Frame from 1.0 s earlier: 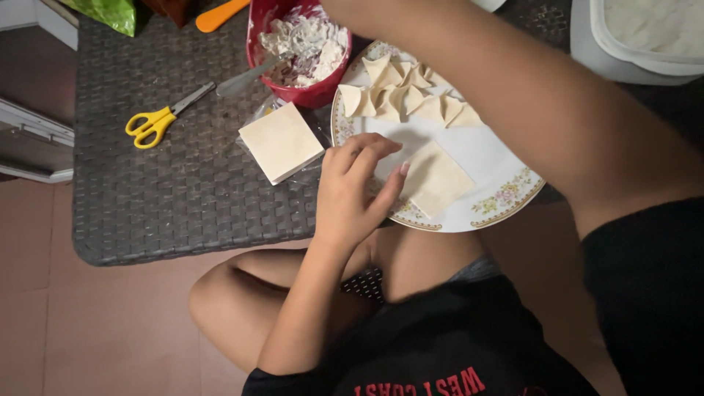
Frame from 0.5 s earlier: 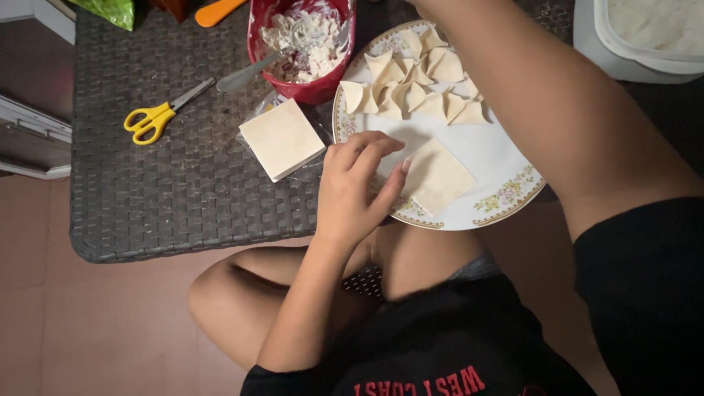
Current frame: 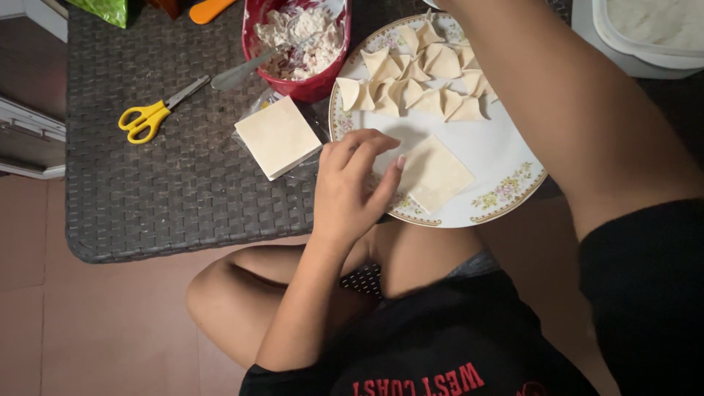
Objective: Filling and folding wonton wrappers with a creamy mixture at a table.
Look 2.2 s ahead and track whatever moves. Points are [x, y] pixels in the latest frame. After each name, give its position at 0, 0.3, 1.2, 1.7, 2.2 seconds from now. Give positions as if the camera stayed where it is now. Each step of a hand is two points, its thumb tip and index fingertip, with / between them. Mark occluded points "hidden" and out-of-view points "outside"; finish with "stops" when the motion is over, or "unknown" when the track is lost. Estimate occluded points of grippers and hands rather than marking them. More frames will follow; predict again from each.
metal spoon: [256, 63] [256, 63] [224, 16] [364, 161] [382, 180]
metal fork: [336, 13] [338, 10] [427, 61] [493, 99] [452, 109]
left hand: [397, 163]/[393, 143] [388, 156]/[380, 141] [199, 47]/[191, 60] [300, 182]/[300, 178] [325, 187]/[333, 178]
right hand: [445, 70]/[435, 84] [467, 76]/[455, 90] unknown

